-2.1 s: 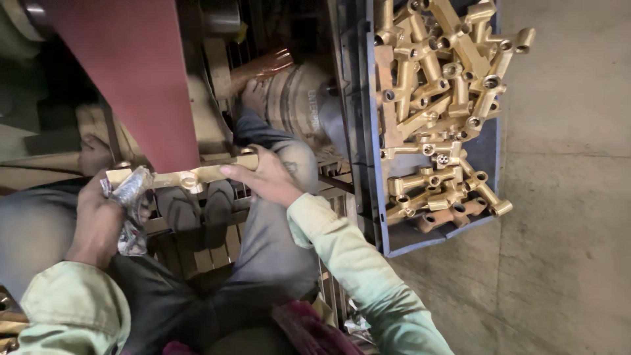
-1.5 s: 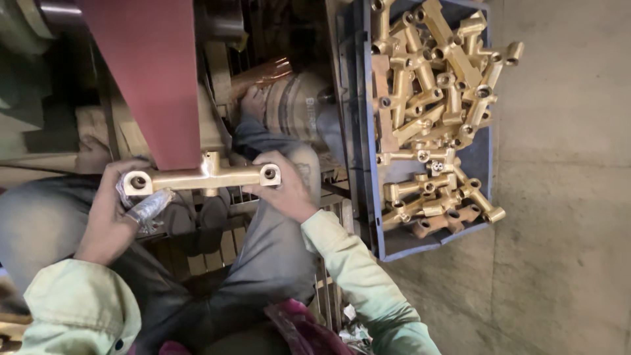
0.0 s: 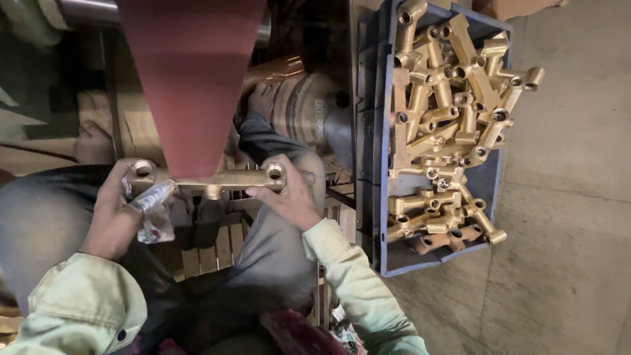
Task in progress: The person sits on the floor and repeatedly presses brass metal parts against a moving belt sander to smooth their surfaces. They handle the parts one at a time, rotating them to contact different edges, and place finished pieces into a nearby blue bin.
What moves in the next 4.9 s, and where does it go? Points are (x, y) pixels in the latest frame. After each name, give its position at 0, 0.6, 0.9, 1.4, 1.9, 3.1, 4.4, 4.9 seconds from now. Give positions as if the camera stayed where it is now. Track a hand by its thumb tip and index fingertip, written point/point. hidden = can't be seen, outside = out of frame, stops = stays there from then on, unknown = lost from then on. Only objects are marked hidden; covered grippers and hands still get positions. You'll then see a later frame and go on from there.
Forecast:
brass faucet body: (212, 180) (180, 211) (167, 185) (172, 181) (182, 181) (182, 182) (227, 302) (248, 264)
crumpled grey-white rag: (153, 217) (105, 242) (96, 217) (104, 220) (109, 227) (121, 236) outside (164, 292)
left hand: (162, 190)/(154, 168) (113, 245)/(110, 209) (92, 215)/(97, 175) (111, 201)/(101, 167) (126, 199)/(116, 177) (133, 196)/(125, 184) outside/(175, 348) (168, 304)/(164, 267)
right hand: (249, 192)/(264, 171) (240, 207)/(236, 187) (235, 171)/(230, 167) (237, 151)/(230, 157) (236, 153)/(225, 153) (232, 139)/(221, 153) (266, 329)/(240, 271) (242, 291)/(251, 238)

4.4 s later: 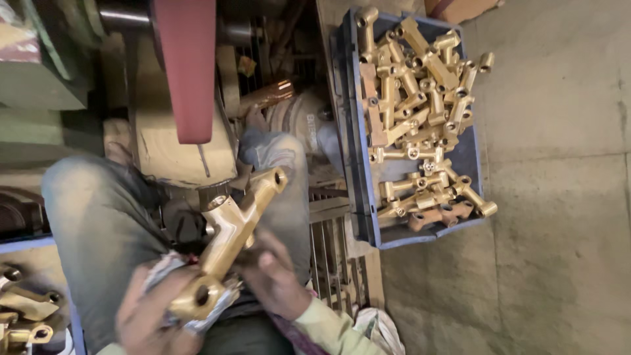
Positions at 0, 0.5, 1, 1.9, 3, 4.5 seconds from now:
brass faucet body: (233, 237) (251, 211) (228, 168) (225, 168) (234, 203) (226, 150)
crumpled grey-white rag: (187, 291) (178, 252) (193, 188) (194, 188) (193, 206) (189, 182)
left hand: (204, 309)/(188, 273) (181, 266)/(177, 227) (202, 183)/(206, 165) (204, 167)/(210, 171) (215, 218)/(213, 192) (204, 168)/(208, 165)
right hand: (268, 251)/(243, 216) (246, 233)/(251, 192) (229, 170)/(227, 153) (226, 149)/(228, 155) (247, 209)/(253, 176) (220, 168)/(217, 145)

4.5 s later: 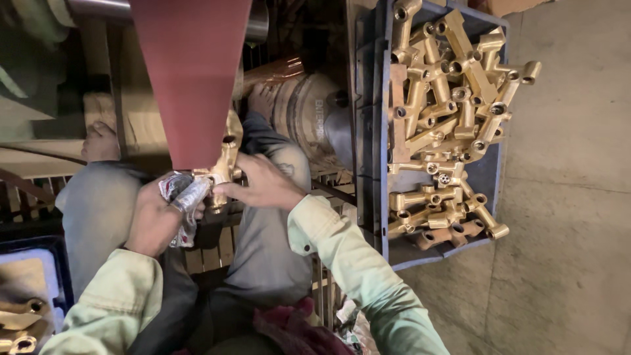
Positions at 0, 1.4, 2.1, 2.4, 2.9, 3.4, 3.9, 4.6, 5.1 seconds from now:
brass faucet body: (225, 168) (247, 275) outside (240, 350) (229, 328) (241, 291) (233, 299) (241, 303) (233, 202)
crumpled grey-white rag: (182, 204) (185, 279) (174, 343) (190, 298) (138, 312) (120, 336) (122, 315) (156, 297) (152, 219)
left hand: (199, 188)/(204, 183) (214, 306)/(215, 258) outside/(222, 308) (187, 329)/(216, 274) (127, 334)/(150, 248) (164, 345)/(135, 283) outside/(125, 304) (179, 311)/(184, 250) (157, 229)/(159, 189)
right hand: (218, 191)/(214, 160) (239, 275)/(237, 274) outside/(341, 294) outside/(303, 301) outside/(309, 338) (297, 317)/(311, 265) (301, 308)/(330, 246) (277, 318)/(235, 302) (267, 211)/(279, 180)

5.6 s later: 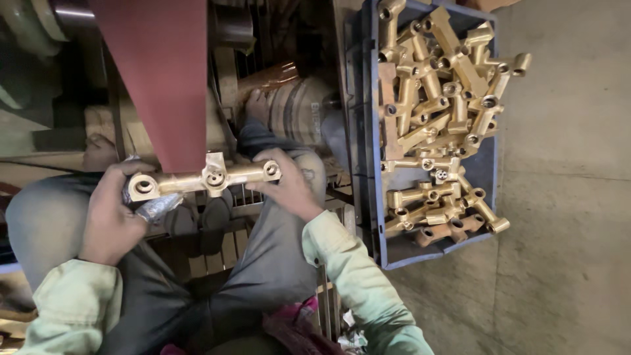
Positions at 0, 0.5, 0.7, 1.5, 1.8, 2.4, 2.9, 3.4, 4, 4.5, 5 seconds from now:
brass faucet body: (213, 177) (212, 174) (209, 174) (166, 200) (163, 186) (163, 179) (166, 180) (110, 313) hidden hidden hidden
brass faucet body: (425, 164) (425, 164) (425, 164) (425, 164) (425, 164) (425, 164) (425, 164) (425, 164) (415, 157) (429, 186) (272, 267)
crumpled grey-white rag: (144, 199) (147, 221) (142, 224) (88, 213) (92, 202) (102, 224) (111, 208) hidden hidden hidden (228, 294)
left hand: (152, 200)/(147, 168) (158, 197)/(152, 176) (148, 198)/(155, 179) (93, 235)/(96, 194) (103, 212)/(98, 174) (116, 196)/(110, 180) (118, 206)/(104, 170) (211, 151)/(225, 143) (312, 55)/(337, 60) (299, 122)/(291, 103) (242, 319)/(212, 275)
right hand: (248, 186)/(258, 160) (247, 179)/(257, 170) (245, 175)/(257, 174) (222, 200)/(229, 171) (208, 194)/(224, 164) (204, 182)/(220, 165) (215, 189)/(227, 166) (218, 306)/(218, 282) (420, 174)/(430, 151) (428, 190)/(441, 176) (254, 287)/(275, 251)

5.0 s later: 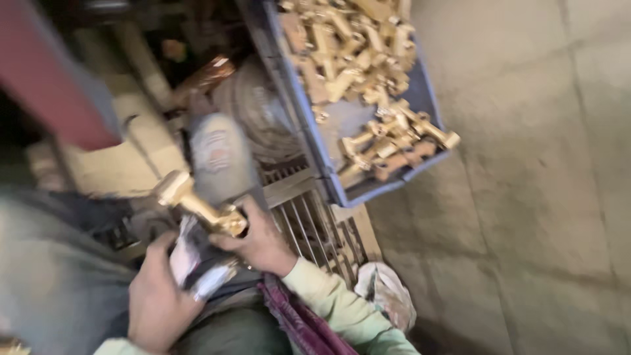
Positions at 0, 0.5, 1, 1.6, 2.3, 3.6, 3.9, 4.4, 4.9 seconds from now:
brass faucet body: (227, 221) (176, 256) (177, 233) (163, 171) (159, 159) (173, 220) (158, 171) (151, 164) (155, 163)
crumpled grey-white rag: (192, 256) (133, 263) (139, 237) (126, 198) (128, 189) (95, 246) (99, 211) (132, 191) (153, 182)
left hand: (212, 277)/(172, 242) (168, 272)/(147, 241) (174, 251)/(149, 217) (144, 189)/(147, 184) (134, 171)/(139, 164) (89, 246)/(100, 217) (77, 190)/(80, 176) (89, 170)/(105, 157) (137, 161)/(156, 144)
right hand: (211, 241)/(229, 208) (200, 275)/(198, 240) (182, 239)/(167, 214) (161, 164)/(162, 156) (153, 137)/(147, 138) (218, 172)/(177, 194) (213, 165)/(208, 163) (191, 151)/(197, 146) (135, 172)/(164, 159)

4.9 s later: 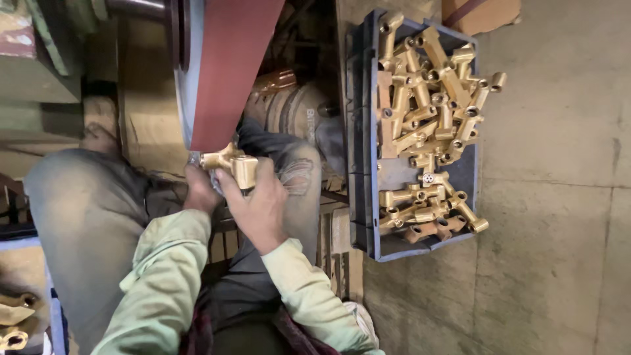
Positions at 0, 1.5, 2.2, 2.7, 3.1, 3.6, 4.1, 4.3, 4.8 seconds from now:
brass faucet body: (225, 162) (177, 172) (242, 230) (230, 158) (226, 156) (219, 177) (181, 166) (188, 161) (168, 167)
crumpled grey-white rag: (205, 173) (141, 187) (146, 238) (171, 186) (187, 178) (192, 197) (126, 197) (133, 191) (137, 190)
left hand: (198, 149)/(220, 138) (194, 197)/(149, 187) (172, 231)/(164, 207) (178, 161)/(172, 150) (166, 147)/(175, 140) (184, 156)/(196, 147) (114, 166)/(119, 159) (118, 166)/(124, 153) (178, 181)/(138, 171)
right hand: (224, 175)/(251, 170) (206, 155)/(182, 157) (318, 212)/(271, 204) (277, 151)/(268, 150) (272, 159)/(275, 153) (240, 186)/(260, 162) (240, 162)/(232, 159) (249, 152)/(235, 152) (210, 151)/(191, 152)

